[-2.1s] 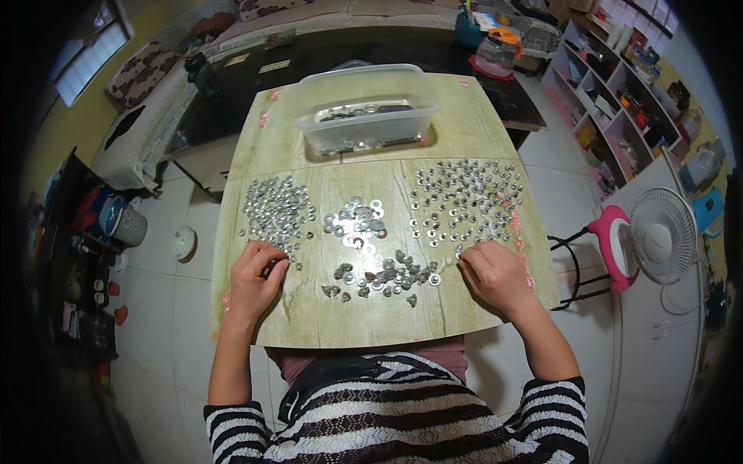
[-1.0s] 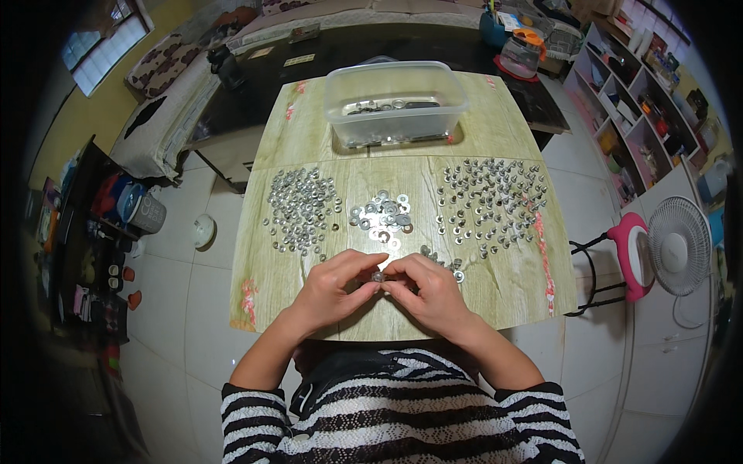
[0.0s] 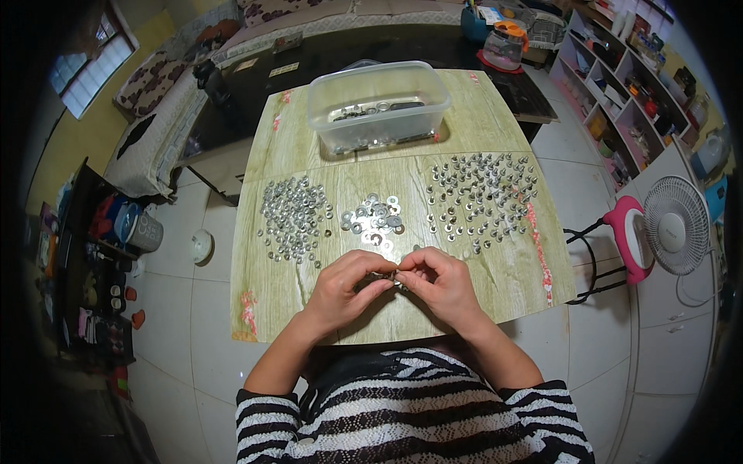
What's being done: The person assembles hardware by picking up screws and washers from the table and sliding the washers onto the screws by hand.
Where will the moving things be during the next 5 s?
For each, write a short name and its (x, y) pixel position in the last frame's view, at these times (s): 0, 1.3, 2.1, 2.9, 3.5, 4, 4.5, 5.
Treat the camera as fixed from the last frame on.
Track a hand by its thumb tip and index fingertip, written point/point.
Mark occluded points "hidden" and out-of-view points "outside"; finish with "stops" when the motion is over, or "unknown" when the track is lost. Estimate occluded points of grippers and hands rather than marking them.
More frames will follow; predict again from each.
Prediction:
short metal screw: (394, 276) (407, 311) (407, 286) (409, 267) (418, 261) (420, 262) (418, 261) (407, 234)
left hand: (389, 284)/(389, 268) (402, 322)/(397, 311) (389, 290)/(395, 302) (374, 262)/(398, 246) (391, 258)/(412, 249) (405, 258)/(420, 251) (407, 253)/(418, 253) (400, 217)/(404, 237)
right hand: (399, 276)/(403, 269) (413, 313)/(410, 308) (415, 292)/(414, 287) (421, 269)/(422, 265) (431, 261)/(434, 256) (429, 264)/(432, 260) (429, 263)/(432, 260) (418, 234)/(421, 230)

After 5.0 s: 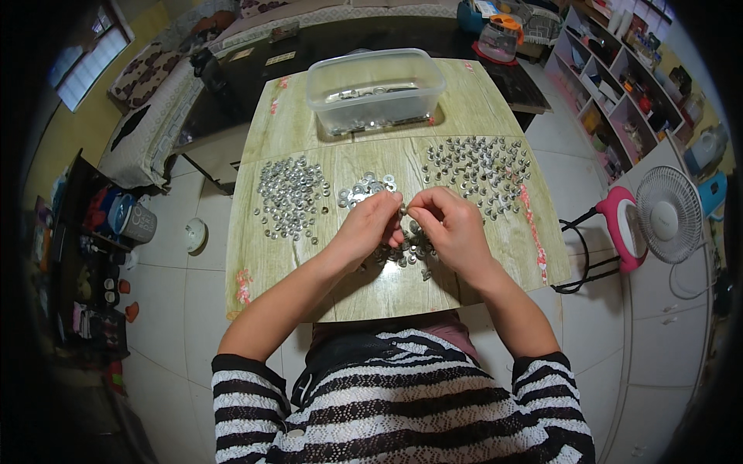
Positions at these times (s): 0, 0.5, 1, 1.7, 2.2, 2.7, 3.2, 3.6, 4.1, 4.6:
short metal screw: (404, 211) (388, 180) (385, 182) (384, 176) (392, 180) (491, 239) (496, 231) (502, 229) hidden hidden
short metal screw: (449, 249) (449, 249) (449, 249) (449, 249) (449, 249) (449, 249) (449, 249) (449, 249) (448, 250) (390, 252)
small metal nut: hidden hidden hidden (365, 176) (324, 197) (324, 229) (331, 233) (336, 234) hidden hidden
left hand: (398, 193)/(401, 214) (374, 165)/(380, 181) (377, 171)/(381, 178) (364, 169)/(368, 179) (319, 202)/(320, 195) (320, 235)/(322, 226) (325, 240)/(326, 230) (329, 240)/(330, 230) (335, 246)/(336, 236) (390, 263)/(390, 244)
right hand: (416, 209)/(419, 206) (396, 181)/(397, 179) (390, 181)/(392, 183) (393, 177)/(395, 176) (400, 180)/(400, 177) (496, 239)/(500, 236) (506, 238)/(505, 232) (507, 236)/(506, 230) (451, 256)/(456, 247) (401, 257)/(403, 249)

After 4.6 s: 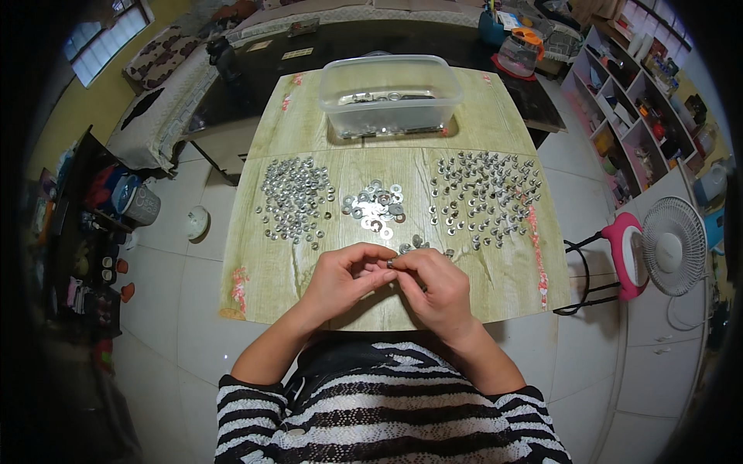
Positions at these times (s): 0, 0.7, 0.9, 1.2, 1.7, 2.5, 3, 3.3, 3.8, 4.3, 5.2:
short metal screw: (389, 264) (378, 269) (377, 270) (379, 275) (379, 271) (398, 255) (399, 253) (399, 252) (409, 247) (399, 252) (398, 225)
left hand: (388, 275)/(390, 255) (371, 275)/(376, 260) (370, 276)/(375, 264) (372, 280)/(375, 271) (367, 267)/(373, 270) (365, 255)/(385, 235) (369, 252)/(391, 236) (372, 253)/(391, 235) (379, 255)/(398, 239) (380, 249)/(399, 233) (385, 217)/(399, 216)
right hand: (400, 271)/(402, 263) (390, 272)/(392, 265) (389, 274)/(392, 267) (391, 279)/(393, 272) (390, 274)/(393, 271) (410, 253)/(414, 252) (412, 252)/(414, 251) (410, 253)/(414, 252) (421, 248)/(425, 245) (413, 252)/(416, 249) (410, 227)/(413, 225)

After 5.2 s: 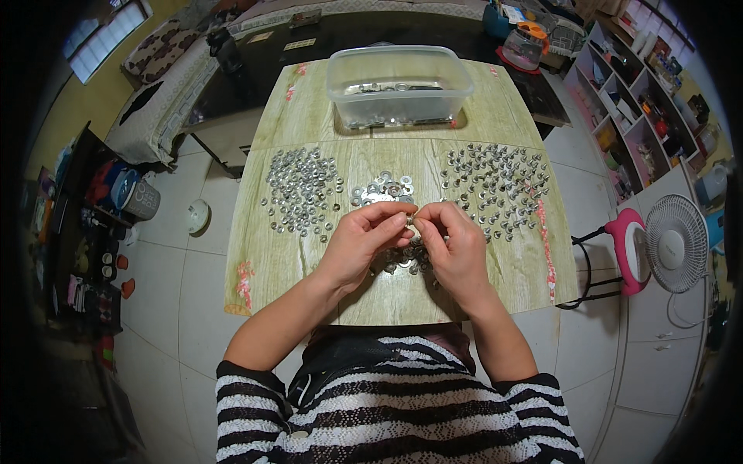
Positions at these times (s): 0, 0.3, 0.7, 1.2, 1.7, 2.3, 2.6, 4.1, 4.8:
short metal screw: (410, 218) (403, 209) (401, 196) (395, 195) (397, 194) (397, 191) (400, 191) (491, 245) (504, 246)
small metal nut: hidden hidden hidden hidden hidden hidden (382, 181) (323, 239) (329, 238)
left hand: (397, 211)/(410, 210) (395, 189)/(397, 211) (390, 187)/(400, 190) (389, 179)/(395, 190) (391, 183)/(395, 198) (391, 175)/(390, 199) (385, 174)/(378, 205) (320, 244)/(317, 234) (321, 241)/(320, 234)
right hand: (422, 221)/(426, 218) (414, 211)/(419, 208) (411, 199)/(414, 197) (403, 196)/(408, 195) (404, 194)/(411, 193) unknown

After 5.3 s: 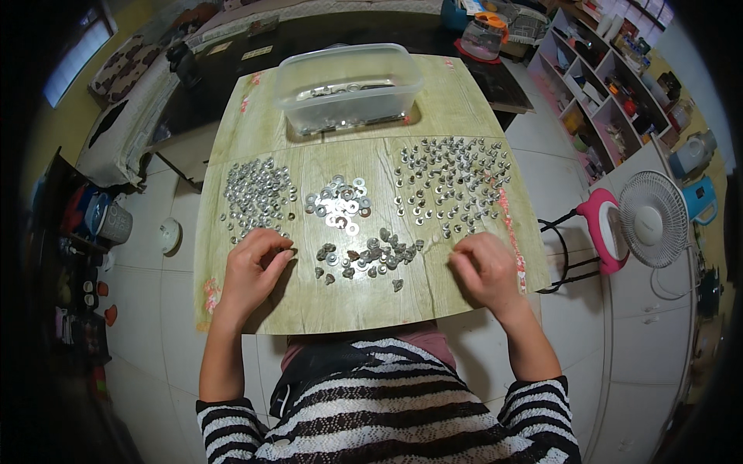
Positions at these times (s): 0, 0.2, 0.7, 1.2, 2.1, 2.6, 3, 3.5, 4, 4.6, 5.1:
metal screw with washer and nut: (397, 284) (397, 284) (394, 287) (387, 292) (381, 298) (376, 317) (374, 344) (382, 345) (373, 354) (370, 355) (380, 348)
left hand: (287, 253)/(285, 244) (295, 258)/(294, 250) (317, 263)/(316, 255) (351, 281)/(354, 270) (375, 302)/(373, 294) (371, 316)/(374, 306) (371, 344)/(374, 333) (354, 354)/(370, 336) (353, 347)/(372, 326) stops
right hand: (457, 253)/(464, 247) (408, 295)/(414, 278) (402, 289)/(404, 280) (398, 291)/(400, 286) (392, 295)/(393, 290) (388, 314)/(392, 311) (383, 340)/(386, 336) (394, 341)/(397, 338) (386, 349)/(388, 347) (384, 350)/(387, 348) (391, 345)/(394, 343)

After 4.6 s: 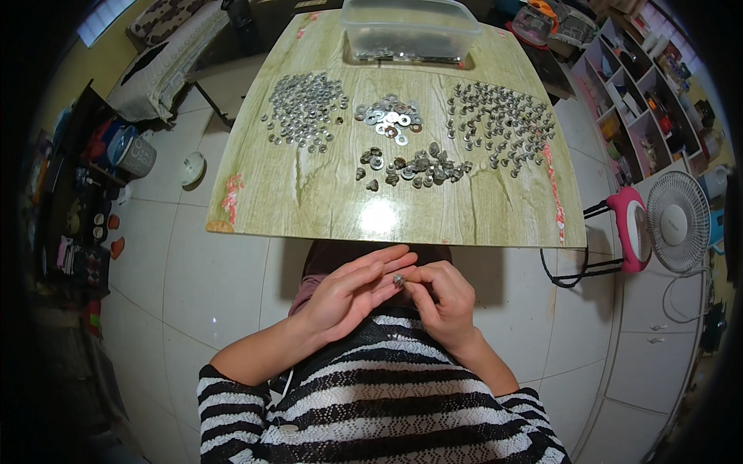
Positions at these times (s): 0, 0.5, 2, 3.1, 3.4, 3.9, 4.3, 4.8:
left hand: (377, 259)/(403, 251) (377, 264)/(402, 255) (392, 280)/(406, 274) (396, 272)/(403, 269) (392, 275)/(399, 272) (392, 277)/(393, 283) (390, 275)/(386, 293) (388, 280)/(386, 289)
right hand: (413, 279)/(417, 276) (421, 275)/(425, 271) (414, 285)/(418, 281) (407, 280)/(409, 276) (405, 281)/(407, 275) (402, 285)/(406, 279) (399, 290)/(402, 286) (396, 288)/(397, 284)

